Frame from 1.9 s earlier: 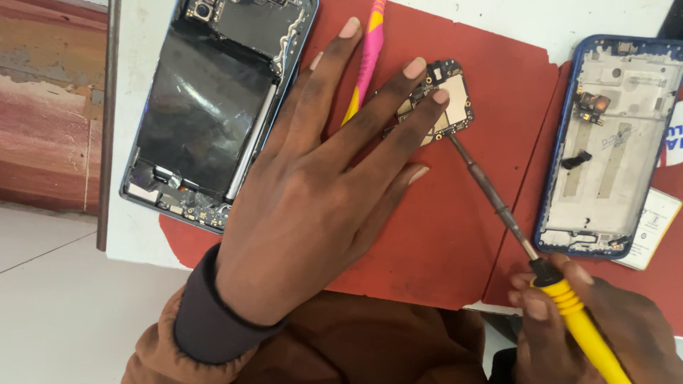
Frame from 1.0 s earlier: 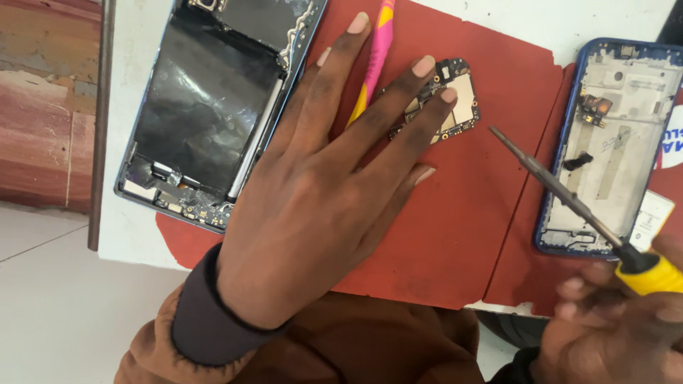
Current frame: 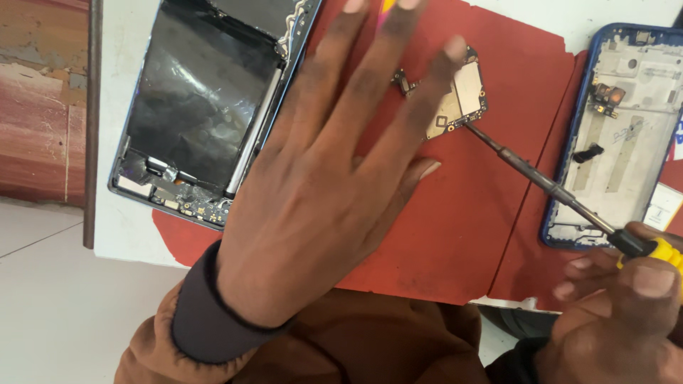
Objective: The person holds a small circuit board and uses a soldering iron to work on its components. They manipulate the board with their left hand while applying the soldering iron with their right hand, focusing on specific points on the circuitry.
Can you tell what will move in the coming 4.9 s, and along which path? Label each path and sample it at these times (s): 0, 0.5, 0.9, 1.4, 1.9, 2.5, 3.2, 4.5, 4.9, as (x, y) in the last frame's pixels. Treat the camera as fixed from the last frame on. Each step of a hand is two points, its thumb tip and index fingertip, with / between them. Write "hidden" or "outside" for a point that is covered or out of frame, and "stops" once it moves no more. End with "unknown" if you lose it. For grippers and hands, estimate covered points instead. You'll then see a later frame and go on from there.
small circuit board: (448, 95) (449, 106) (475, 107) (470, 104) stops
yellow-handled soldering iron: (619, 237) (627, 251) (617, 253) (605, 249) (598, 257) stops
left hand: (431, 159)/(440, 64) (429, 157)/(417, 89) (428, 144)/(444, 91) (428, 137)/(438, 90) (421, 135)/(438, 86) (422, 142)/(441, 84) stops
right hand: (643, 280)/(626, 251) (667, 298)/(619, 269) (658, 301)/(616, 275) (643, 300)/(609, 267) (634, 301)/(608, 268) (638, 290)/(608, 265) (626, 293)/(600, 272) (638, 296)/(600, 269) (638, 292)/(600, 269)

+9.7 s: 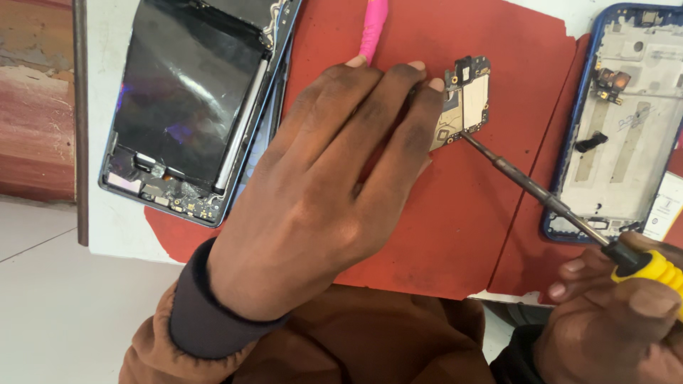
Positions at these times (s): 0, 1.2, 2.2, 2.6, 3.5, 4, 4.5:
yellow-handled soldering iron: (609, 247) (595, 260) (604, 253) (603, 254) (594, 256) (600, 250) (607, 248)
right hand: (653, 303)/(610, 264) (601, 294)/(617, 269) (635, 302)/(617, 263) (638, 299)/(615, 262) (635, 298)/(613, 262) (641, 297)/(608, 264) (652, 301)/(605, 262)

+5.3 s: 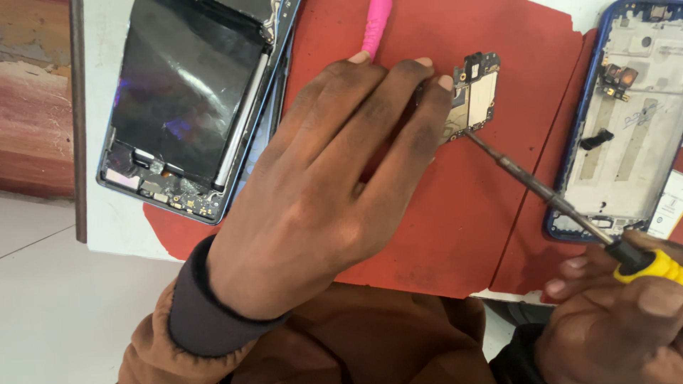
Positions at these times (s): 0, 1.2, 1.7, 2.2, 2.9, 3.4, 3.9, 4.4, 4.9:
small circuit board: (466, 98) (460, 99) (459, 98) (458, 98) (450, 104) (449, 105) (449, 103) (450, 106) (448, 108)
yellow-handled soldering iron: (613, 246) (626, 233) (624, 234) (613, 244) (589, 261) stops
left hand: (414, 138)/(423, 92) (413, 137)/(420, 85) (411, 136)/(417, 85) (409, 136)/(414, 85) (412, 152)/(412, 94) (416, 157)/(415, 95) (408, 152)/(409, 96) (410, 156)/(410, 97) (414, 157)/(412, 96)
right hand: (660, 302)/(613, 260) (666, 285)/(630, 250) (665, 290)/(624, 254) (626, 302)/(613, 266) (620, 280)/(620, 248) (609, 307)/(612, 281) (628, 295)/(631, 260) (611, 307)/(610, 274) (611, 308)/(619, 275)

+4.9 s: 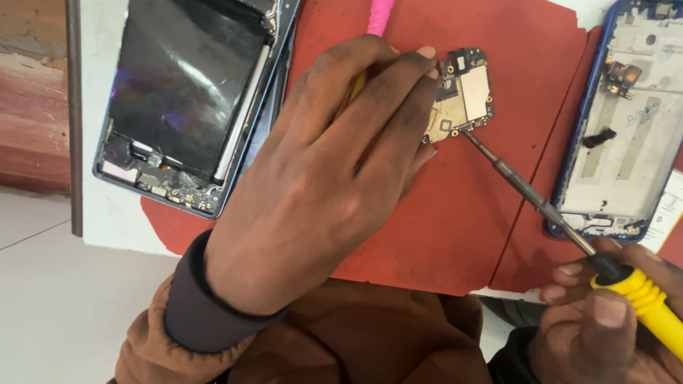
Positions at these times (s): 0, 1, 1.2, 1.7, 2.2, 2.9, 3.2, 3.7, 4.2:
yellow-handled soldering iron: (596, 257) (597, 257) (588, 259) (596, 260) (601, 256) (591, 261) (594, 257) (582, 258) (629, 250)
right hand: (614, 303)/(621, 271) (620, 297)/(614, 267) (617, 301)/(619, 264) (619, 303)/(614, 268) (619, 307)/(622, 270) (618, 307)/(613, 277) (615, 312)/(614, 282) (623, 237)/(578, 243) (659, 307)/(632, 267)

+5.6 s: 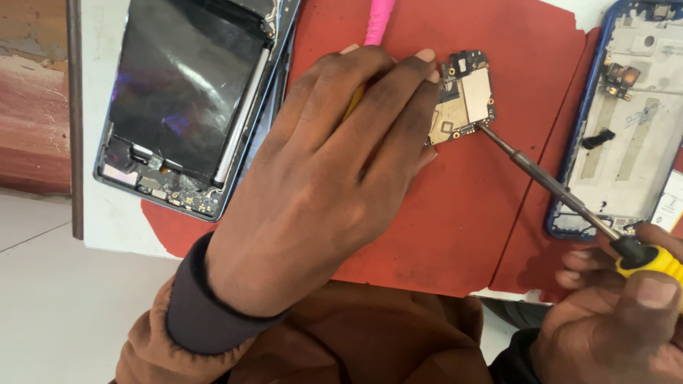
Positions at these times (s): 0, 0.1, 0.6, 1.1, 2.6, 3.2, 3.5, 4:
small circuit board: (457, 98) (456, 97) (460, 95) (472, 95) (472, 95) (467, 96) stops
yellow-handled soldering iron: (619, 241) (616, 241) (624, 243) (624, 250) (631, 246) (613, 250) (609, 250) (607, 251)
left hand: (425, 143)/(422, 84) (426, 140)/(423, 80) (416, 143)/(418, 86) (421, 136)/(427, 91) (418, 139)/(434, 82) (427, 137)/(436, 81) (424, 140)/(435, 79) (428, 137)/(438, 75)
right hand: (640, 293)/(623, 253) (638, 295)/(622, 255) (649, 296)/(618, 257) (650, 299)/(627, 263) (650, 299)/(628, 260) (650, 303)/(621, 260) (649, 304)/(617, 264) (653, 308)/(615, 268)

